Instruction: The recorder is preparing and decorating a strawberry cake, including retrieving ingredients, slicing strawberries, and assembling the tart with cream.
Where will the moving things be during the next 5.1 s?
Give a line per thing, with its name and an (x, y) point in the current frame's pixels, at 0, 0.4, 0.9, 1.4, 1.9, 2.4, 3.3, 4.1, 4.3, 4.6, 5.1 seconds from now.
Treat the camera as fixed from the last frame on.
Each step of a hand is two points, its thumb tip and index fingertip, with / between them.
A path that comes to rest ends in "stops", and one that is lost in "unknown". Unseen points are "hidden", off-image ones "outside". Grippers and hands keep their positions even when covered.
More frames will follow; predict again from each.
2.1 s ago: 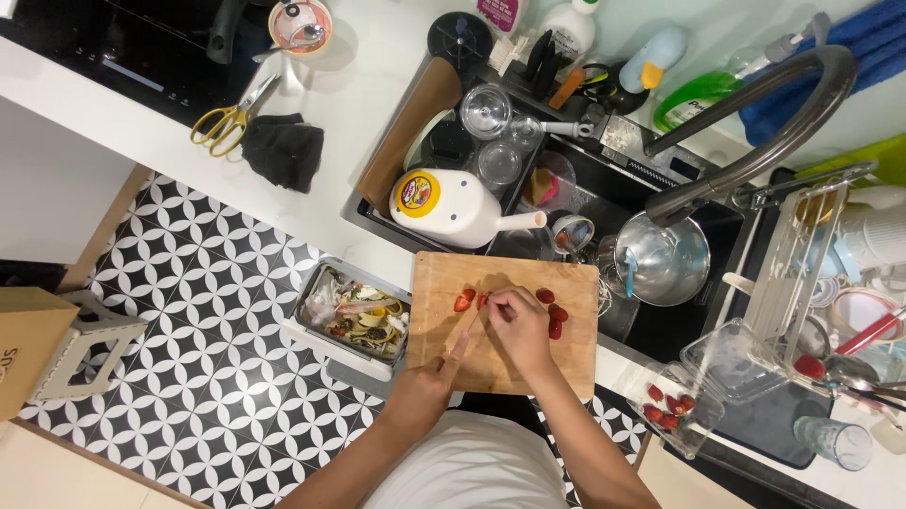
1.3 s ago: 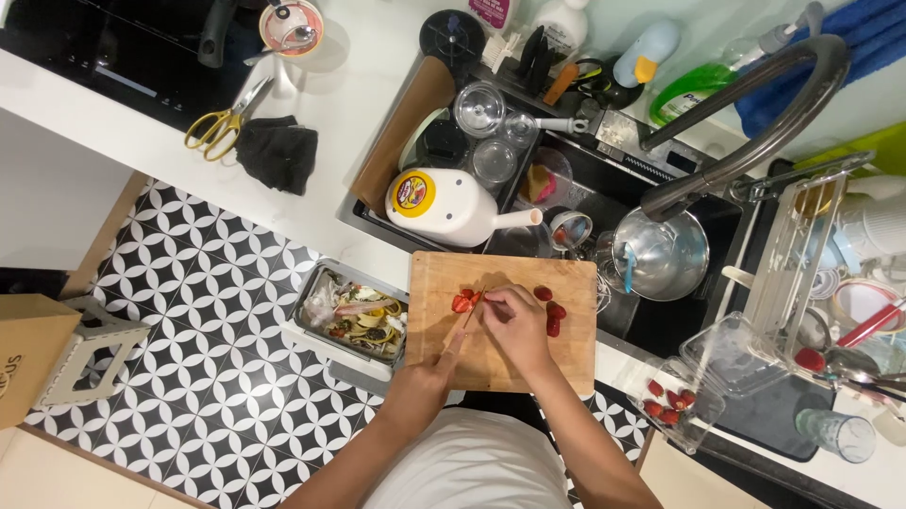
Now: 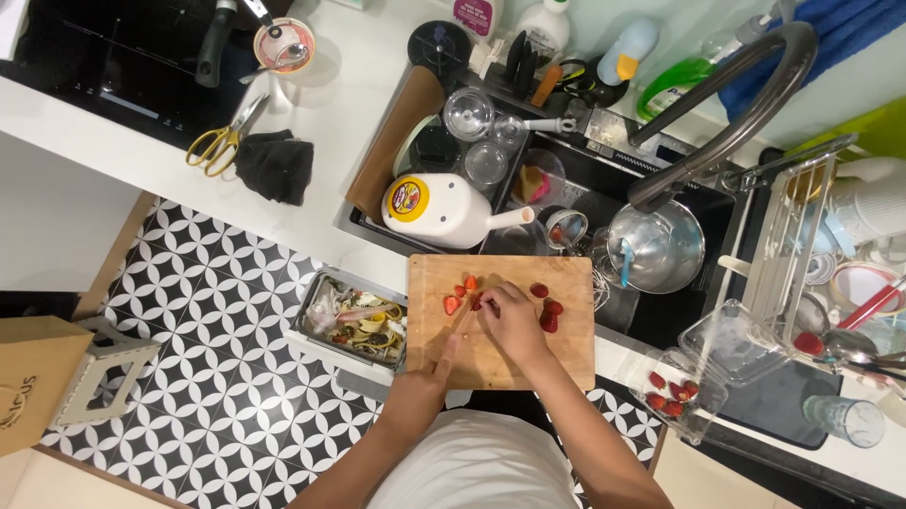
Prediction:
wooden-handled knife: (459, 325) (464, 319) (465, 321) (463, 319) (464, 325) (463, 329) (464, 324) (473, 328) (475, 328) (483, 315) (490, 329)
strawberry: (549, 324) (549, 324) (549, 324) (510, 322) (483, 303) (481, 304) (483, 300) (488, 302) (488, 302) (488, 304) hidden
left hand: (431, 388)/(448, 336) (437, 370)/(455, 326) (439, 371)/(457, 327) (440, 373)/(456, 329) (441, 375)/(458, 327) (442, 374)/(461, 328) (443, 383)/(457, 335) (451, 377)/(468, 336) (447, 379)/(465, 335) (462, 354)/(475, 316) (466, 373)/(482, 338)
right hand: (485, 306)/(485, 299) (486, 308)/(488, 301) (495, 306)/(493, 299) (504, 333)/(499, 302) (486, 304)/(488, 296) (487, 303)/(490, 296) (487, 308)/(492, 302) (498, 306)/(501, 303) (502, 305)/(500, 302) (499, 309)/(499, 304) (537, 304)/(543, 278)

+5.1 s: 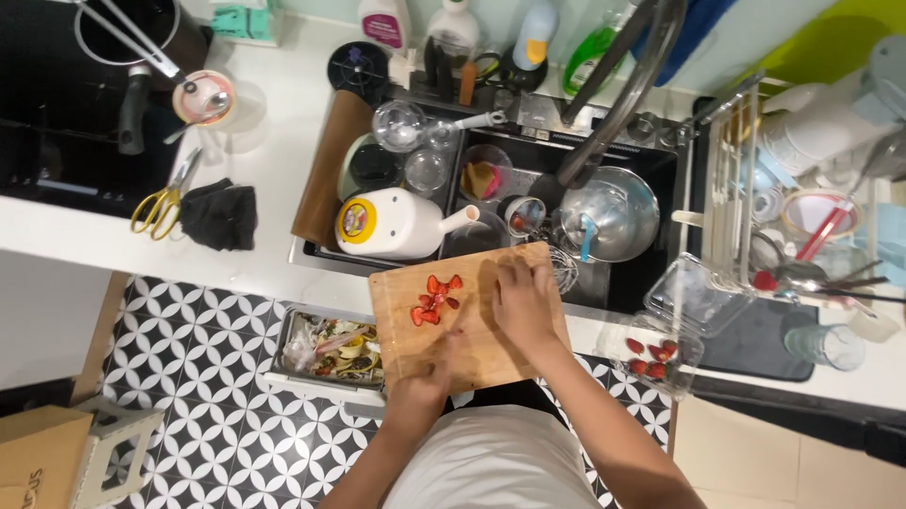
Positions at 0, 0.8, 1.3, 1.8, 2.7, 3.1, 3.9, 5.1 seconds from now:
strawberry: (487, 291) (466, 306) (470, 308) (466, 305) (464, 309) hidden hidden hidden
strawberry: (519, 311) (519, 311) hidden hidden hidden (469, 309) (464, 311) hidden
right hand: (493, 294)/(494, 268) (469, 309)/(471, 301) (470, 310)/(473, 303) (470, 310)/(472, 304) (472, 310)/(474, 303) (467, 320)/(464, 304) (468, 314)/(467, 308) (493, 315)/(495, 304)

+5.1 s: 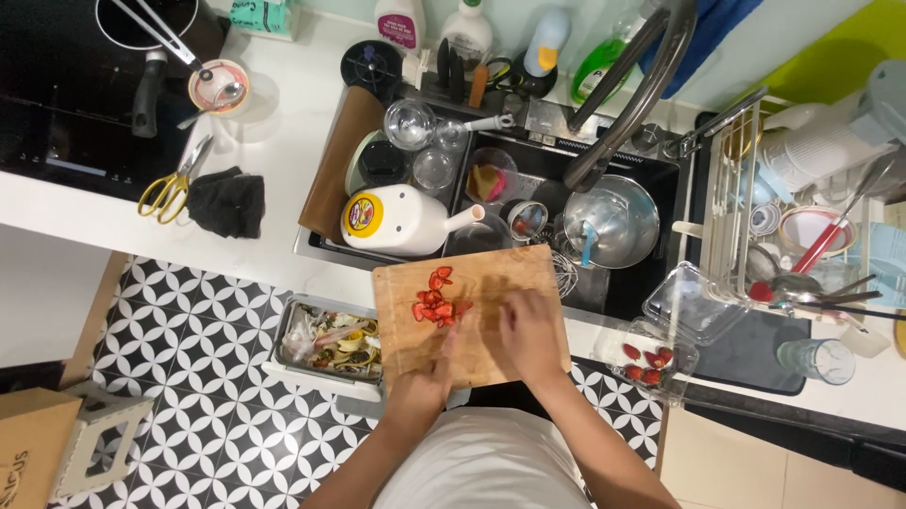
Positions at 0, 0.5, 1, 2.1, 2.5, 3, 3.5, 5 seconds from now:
strawberry: hidden (473, 307) (463, 302) (461, 303) (460, 306) (462, 302) (455, 309) hidden
strawberry: (518, 296) (518, 296) (518, 296) (518, 296) (518, 296) (518, 296) (518, 296) (479, 304)
right hand: (495, 314)/(497, 303) (470, 317)/(475, 304) (465, 304)/(468, 296) (468, 303)/(470, 300) (471, 305)/(475, 301) (471, 306)/(472, 302) (459, 324)/(460, 315) (474, 311)/(474, 301)

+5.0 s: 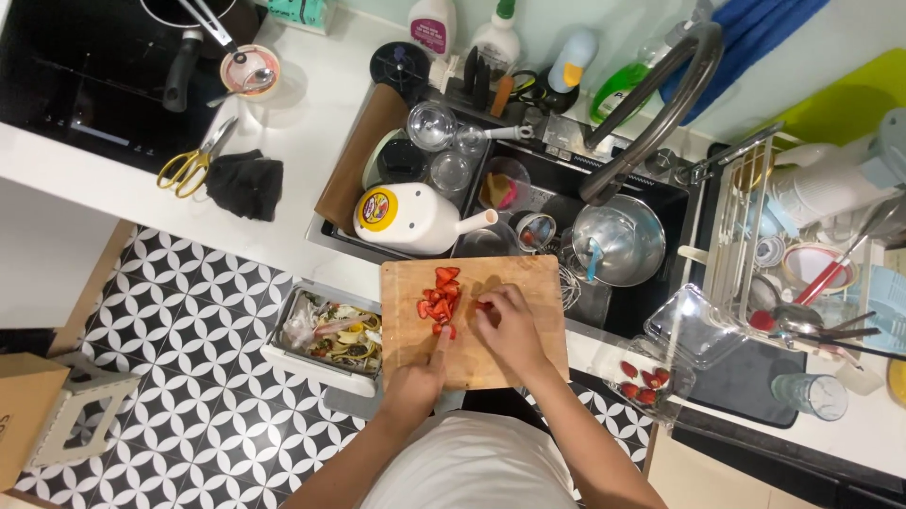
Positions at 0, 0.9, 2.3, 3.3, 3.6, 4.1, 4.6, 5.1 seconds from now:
wooden-handled knife: (446, 332) (462, 328) (462, 332) (465, 333) (466, 337) (467, 333) (442, 352) (371, 331)
left hand: (440, 372)/(444, 332) (450, 381)/(458, 336) (443, 379)/(456, 335) (437, 384)/(458, 336) (436, 382)/(460, 336) (440, 374)/(458, 330) (417, 382)/(415, 332) (396, 353)/(383, 361)
right hand: (481, 311)/(482, 301) (483, 310)/(484, 304) (484, 315)/(486, 311) (490, 319)/(490, 314) (491, 320)/(492, 315) (491, 322)/(493, 319) (457, 312)/(485, 294) (543, 287)/(551, 291)

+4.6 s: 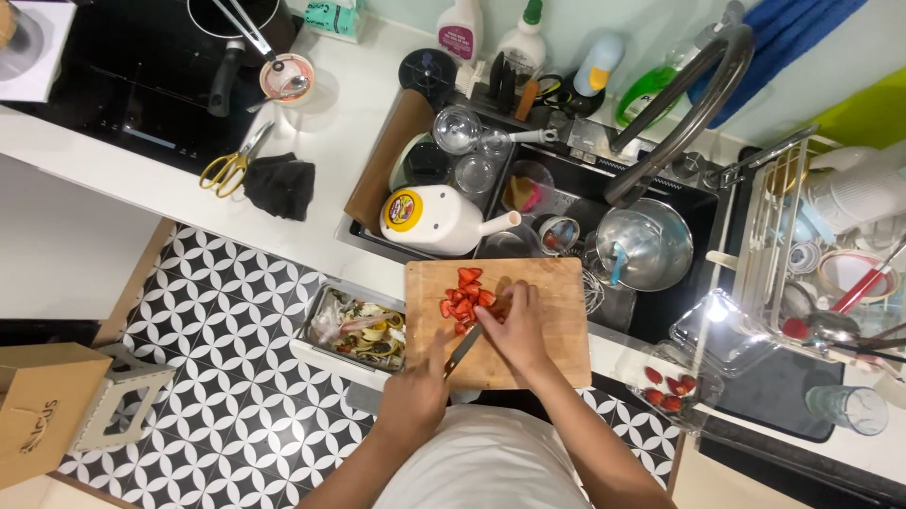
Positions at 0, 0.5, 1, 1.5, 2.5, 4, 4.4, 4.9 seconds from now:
wooden-handled knife: (463, 349) (410, 326) (221, 386) (0, 303) (176, 147) (173, 116) stops
wooden cutting board: (497, 324) (496, 327) (348, 350) (107, 226) (135, 123) stops
black cloth: (279, 185) (279, 185) (279, 185) (270, 185) (301, 196) stops
handful of strawberry slices: (470, 294) (470, 294) (470, 294) (470, 294) (470, 294) outside outside outside
left hand: (438, 379)/(437, 330) (418, 352)/(405, 359) (249, 432)/(209, 442) (34, 304)/(6, 320) (78, 156)/(74, 144) outside outside outside
right hand: (478, 312)/(506, 295) (564, 290)/(573, 295) (429, 285)/(432, 265) (213, 187)/(223, 174) (100, 123)/(113, 98) outside outside outside

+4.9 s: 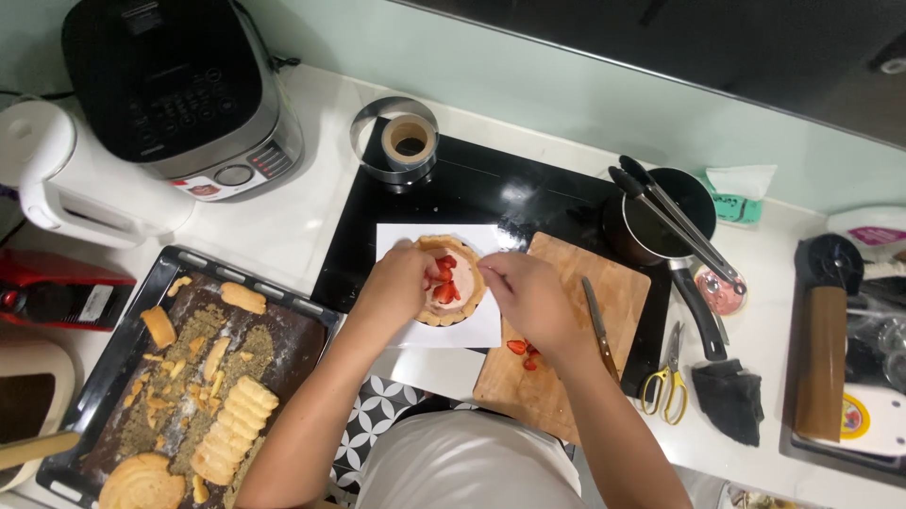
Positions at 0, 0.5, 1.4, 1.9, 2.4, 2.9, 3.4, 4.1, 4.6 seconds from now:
black cloth: (729, 400) (725, 390) (766, 407) (689, 375) (683, 383) (740, 407) stops
cutlery drawer: hidden hidden hidden hidden hidden hidden hidden (478, 474) (443, 482)
left hand: (424, 281)/(433, 273) (512, 309)/(510, 292) (745, 426)/(760, 386) (675, 405)/(689, 376) (685, 396)/(678, 381) outside/(824, 503) (561, 482)/(560, 441) outside (458, 446)/(455, 447)
right hand: (486, 276)/(483, 269) (681, 403)/(713, 390) (820, 469)/(822, 438) outside outside outside outside outside/(584, 507) outside

